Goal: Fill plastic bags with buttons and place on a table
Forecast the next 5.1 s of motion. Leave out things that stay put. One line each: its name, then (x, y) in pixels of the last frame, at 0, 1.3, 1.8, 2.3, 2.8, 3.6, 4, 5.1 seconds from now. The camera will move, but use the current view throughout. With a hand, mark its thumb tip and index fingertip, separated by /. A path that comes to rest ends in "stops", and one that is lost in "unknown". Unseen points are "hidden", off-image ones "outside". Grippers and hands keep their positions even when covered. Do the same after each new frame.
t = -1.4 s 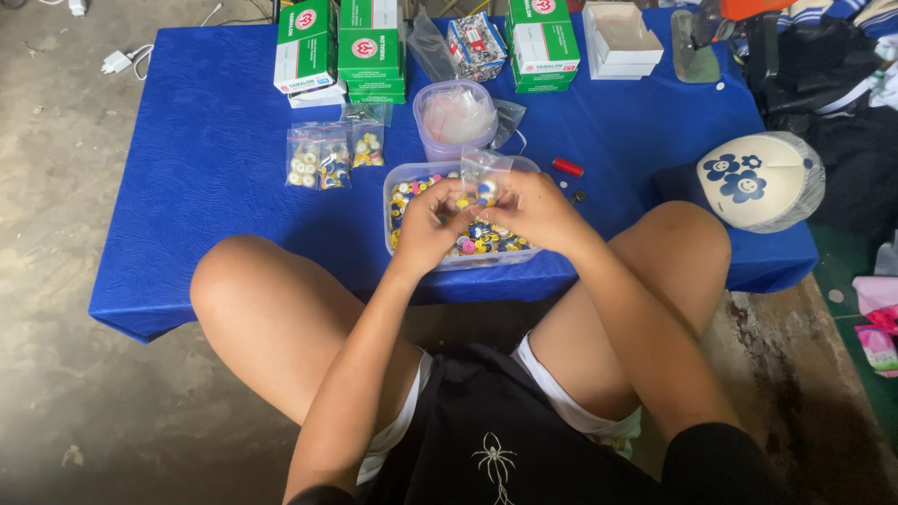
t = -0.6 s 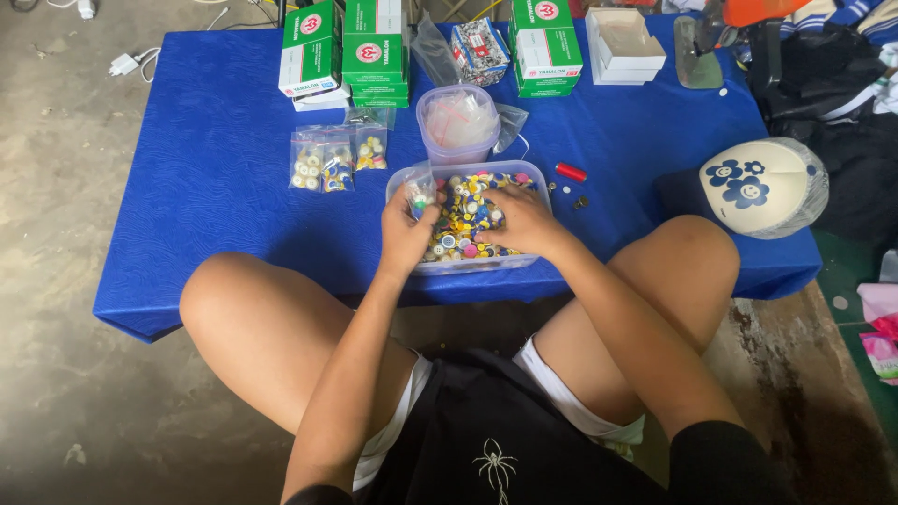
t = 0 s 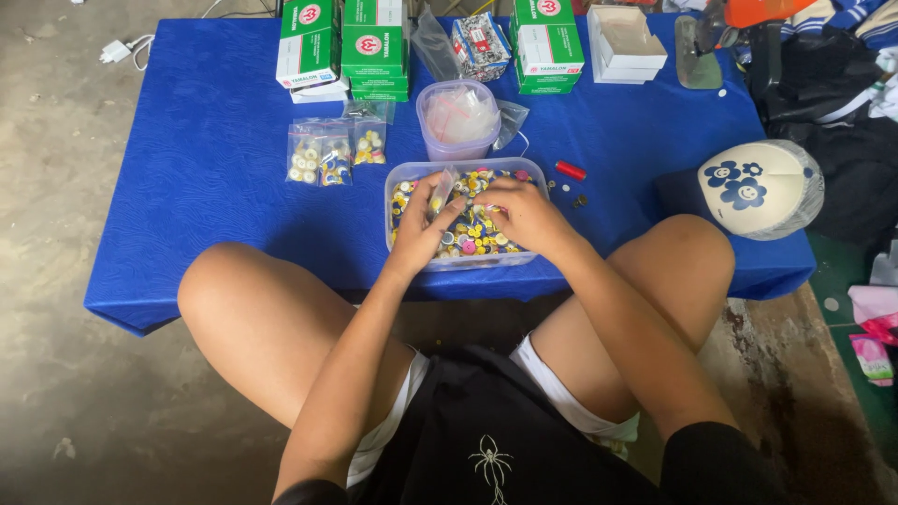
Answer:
small clear zip bag of buttons: (442, 192) (460, 180) (463, 183) (476, 198) (481, 197) (469, 205) (485, 166) (427, 152)
left hand: (463, 196)/(451, 171) (480, 189)/(451, 160) (484, 187)/(456, 165) (497, 206)/(469, 186) (501, 208)/(476, 191) (485, 189)/(446, 206) (496, 196)/(475, 179) (454, 164)/(437, 176)
right hand: (490, 211)/(470, 202) (484, 201)/(471, 190) (476, 226)/(474, 225) (493, 196)/(483, 185) (494, 171)/(482, 163) (486, 254)/(466, 225) (484, 195)/(476, 188) (486, 207)/(468, 192)

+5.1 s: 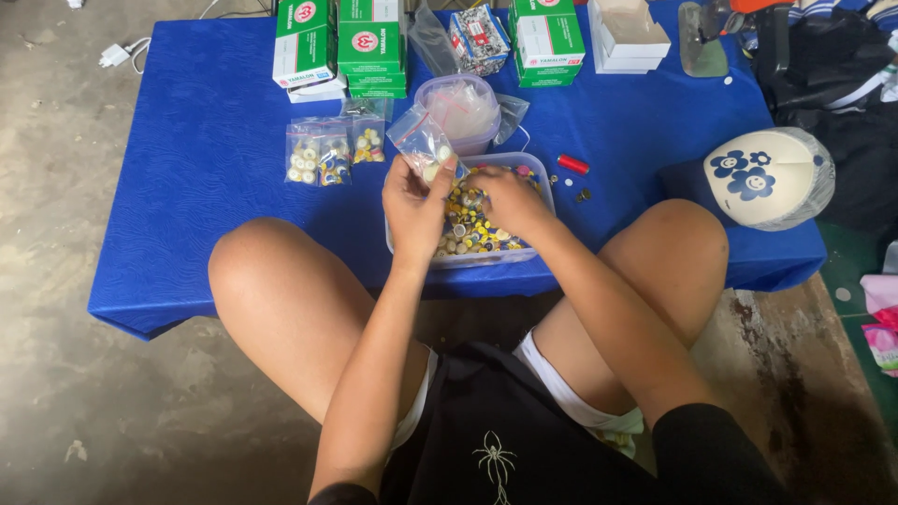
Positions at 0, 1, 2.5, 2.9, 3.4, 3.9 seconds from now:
small clear zip bag of buttons: (425, 147) (418, 147) (413, 159) (441, 174) (462, 187) (470, 190)
small white buttons: hidden hidden (468, 192) (496, 160) (503, 153) hidden
left hand: (452, 159)/(435, 172) (445, 158)/(431, 164) (437, 171)/(424, 180) (457, 179)/(445, 162) (488, 189)/(467, 167) (495, 200)/(473, 179)
right hand: (486, 202)/(468, 187) (447, 237)/(444, 226) (465, 197)/(459, 189) (495, 167)/(494, 152) (500, 157)/(500, 149) (494, 159)/(484, 149)

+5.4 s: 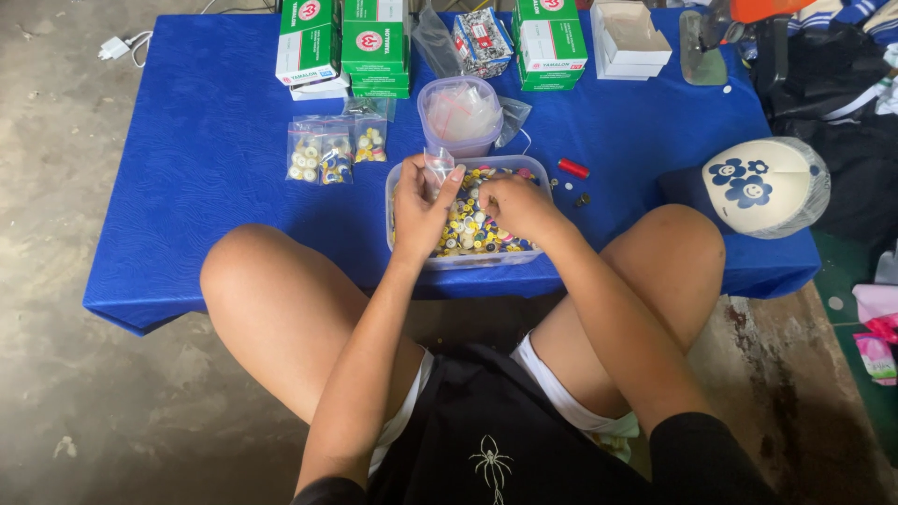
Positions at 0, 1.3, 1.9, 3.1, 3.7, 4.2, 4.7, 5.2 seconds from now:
small clear zip bag of buttons: (438, 171) (455, 179) (474, 191) (484, 171) (440, 145) (355, 149) (363, 146) (364, 147)
left hand: (460, 171)/(440, 161) (477, 184)/(454, 171) (499, 203)/(471, 181) (473, 179)/(473, 176) (446, 162)/(439, 154) (365, 165)/(351, 163) (375, 170)/(353, 151) (369, 178)/(335, 167)
right hand: (489, 209)/(487, 210) (493, 186)/(486, 173) (496, 168)/(487, 159) (478, 210)/(477, 176) (489, 190)/(487, 168) (498, 193)/(494, 175) stops

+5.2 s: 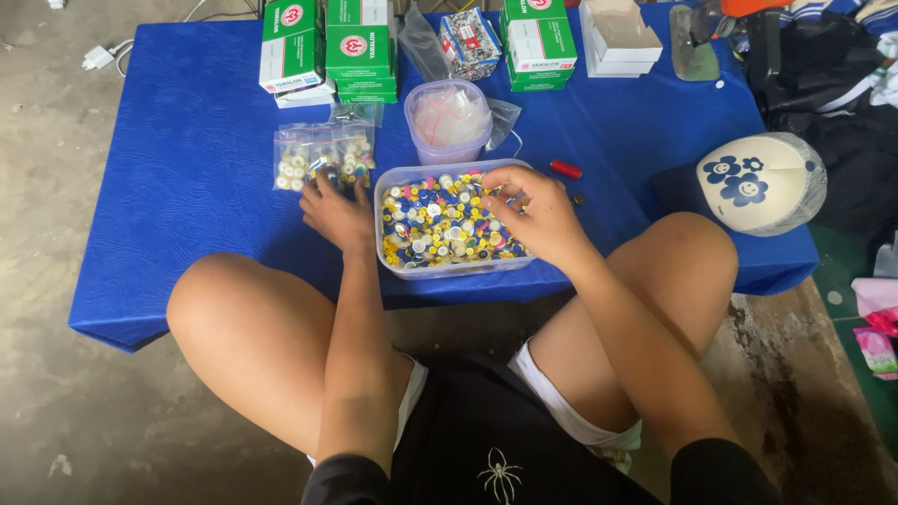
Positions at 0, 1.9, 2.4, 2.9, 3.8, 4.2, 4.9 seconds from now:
right hand: (487, 198)/(480, 181) (474, 201)/(469, 183) (478, 190)/(472, 172) (492, 201)/(487, 184) (493, 243)/(489, 214) (493, 244)/(488, 214) (498, 232)/(489, 213)

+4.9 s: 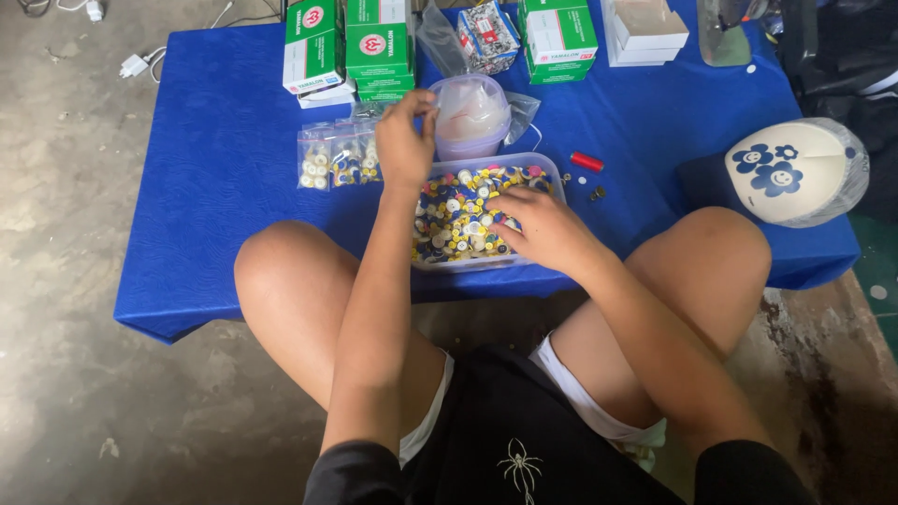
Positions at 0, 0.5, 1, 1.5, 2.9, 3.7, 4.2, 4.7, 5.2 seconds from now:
small empty clear zip bag: (452, 107) (442, 146) (495, 213) (492, 220) (496, 240) (493, 249) (486, 233) (485, 208) (491, 215)
left hand: (432, 115)/(432, 102) (422, 155)/(420, 137) (485, 218)/(479, 206) (463, 216)/(462, 219) (507, 268)/(496, 206) (512, 269)/(511, 223) (502, 251)/(497, 210) (500, 249)/(489, 231) (487, 237)/(483, 234)
right hand: (495, 226)/(487, 207) (496, 211)/(504, 180) (513, 211)/(515, 191) (509, 216)/(513, 193) (497, 231)/(506, 202) (491, 243)/(495, 206) (504, 228)/(497, 200) (497, 237)/(500, 201) (499, 237)/(499, 210)

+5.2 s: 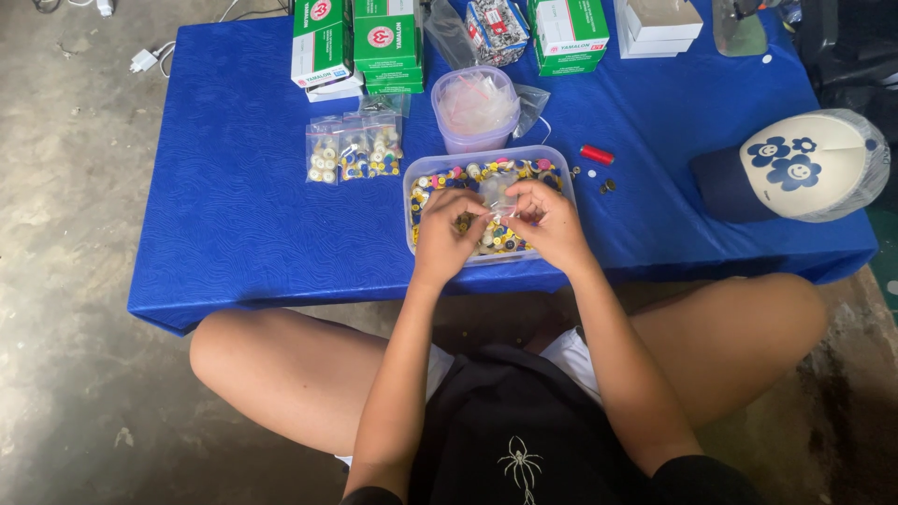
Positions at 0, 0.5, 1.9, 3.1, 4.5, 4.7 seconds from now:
small empty clear zip bag: (497, 198) (494, 222) (506, 198) (495, 210) (492, 225) (488, 219)
left hand: (493, 219)/(489, 217) (489, 223)/(482, 220) (499, 232)/(495, 210) (486, 218)/(472, 185) (510, 246)/(507, 194) (503, 231)/(494, 200)
right hand: (505, 220)/(505, 192) (502, 229)/(489, 207) (510, 213)/(510, 196) (530, 201)/(522, 196) (504, 218)/(500, 198) (508, 209)/(505, 187)

